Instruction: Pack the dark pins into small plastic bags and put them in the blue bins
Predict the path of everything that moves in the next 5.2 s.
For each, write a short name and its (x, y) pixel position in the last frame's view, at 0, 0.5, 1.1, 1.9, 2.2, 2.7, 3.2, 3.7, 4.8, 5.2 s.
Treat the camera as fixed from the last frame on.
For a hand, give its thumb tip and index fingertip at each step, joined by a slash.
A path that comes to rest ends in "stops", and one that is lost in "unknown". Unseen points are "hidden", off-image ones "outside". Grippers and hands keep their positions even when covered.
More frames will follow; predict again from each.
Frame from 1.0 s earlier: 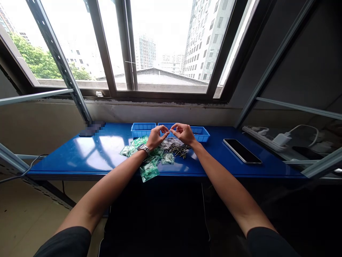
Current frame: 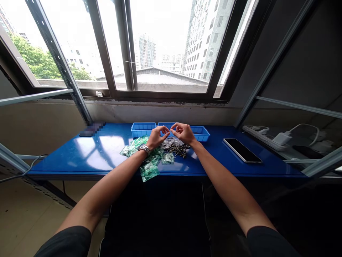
dark metal pin: (170, 131) (169, 131) (170, 131) (170, 131) (177, 126) hidden hidden hidden hidden hidden
dark metal pin: hidden hidden hidden hidden hidden hidden hidden hidden (188, 149) (183, 139)
right hand: (170, 131)/(171, 131) (168, 135)/(169, 135) (170, 131)/(172, 132) (170, 131)/(172, 132) (179, 124)/(179, 126) (189, 135)/(190, 137) (187, 144)/(188, 145) (188, 144)/(189, 145) (190, 148)/(189, 148) (185, 140)/(186, 140)

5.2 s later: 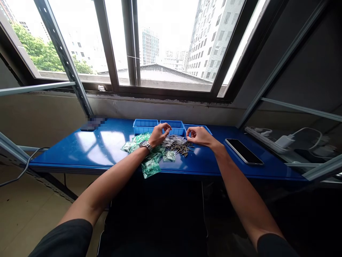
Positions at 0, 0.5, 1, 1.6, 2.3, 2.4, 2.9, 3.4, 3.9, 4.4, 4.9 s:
dark metal pin: (185, 138) (175, 129) (173, 129) stops
right hand: (188, 138)/(188, 138) (177, 131)/(177, 131) (175, 131)/(175, 131) stops

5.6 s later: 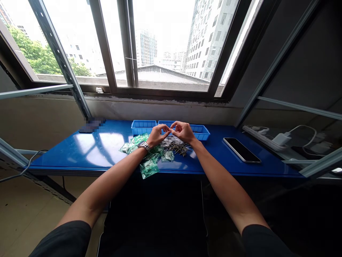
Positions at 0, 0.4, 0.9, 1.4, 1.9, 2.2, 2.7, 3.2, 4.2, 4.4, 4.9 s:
dark metal pin: (170, 129) (170, 128) (169, 129) (178, 124) (187, 126) hidden hidden hidden hidden hidden hidden
dark metal pin: hidden hidden hidden hidden hidden hidden (189, 146) (189, 146) (169, 128) stops
right hand: (169, 130)/(171, 130) (171, 129)/(172, 129) (168, 132)/(170, 132) (180, 124)/(181, 125) (188, 125)/(190, 126) (187, 139)/(189, 141) (190, 147)/(191, 146) (190, 147)/(192, 148) (169, 130)/(171, 130) stops

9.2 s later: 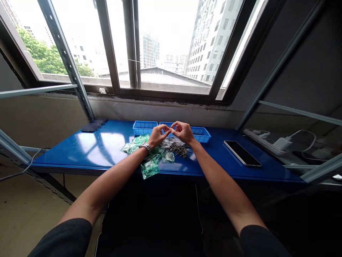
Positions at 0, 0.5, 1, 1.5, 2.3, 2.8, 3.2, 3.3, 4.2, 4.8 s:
dark metal pin: (170, 129) (170, 129) (169, 129) (171, 129) (170, 129) (177, 126) (185, 126) (185, 126) hidden hidden
small clear plastic bag: hidden hidden hidden hidden hidden hidden hidden hidden (176, 140) (173, 129)
right hand: (170, 130)/(172, 130) (170, 130)/(171, 130) (170, 131)/(171, 131) (170, 130)/(172, 130) (170, 131)/(172, 131) (179, 127)/(181, 128) (188, 127)/(190, 128) (188, 126)/(190, 128) (176, 139)/(178, 140) (176, 126)/(178, 129)

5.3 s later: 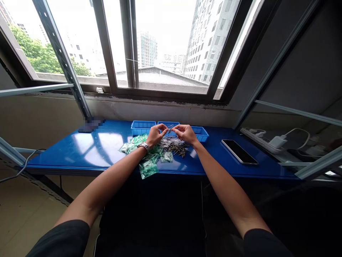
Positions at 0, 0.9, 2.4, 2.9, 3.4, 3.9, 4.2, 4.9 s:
small clear plastic bag: (170, 131) (169, 127) (175, 124) hidden hidden hidden hidden hidden
left hand: (169, 129)/(168, 131) (167, 127)/(167, 126) (164, 123)/(165, 126) (164, 124)/(166, 127) (164, 125)/(166, 127) (164, 125)/(166, 128) (166, 125)/(168, 128) (169, 128)/(168, 131)
right hand: (171, 129)/(172, 132) (172, 129)/(170, 125) (177, 123)/(176, 128) (174, 132)/(172, 130) (175, 135)/(172, 136) (172, 134)/(172, 135) (173, 127)/(173, 129) (171, 130)/(171, 133)

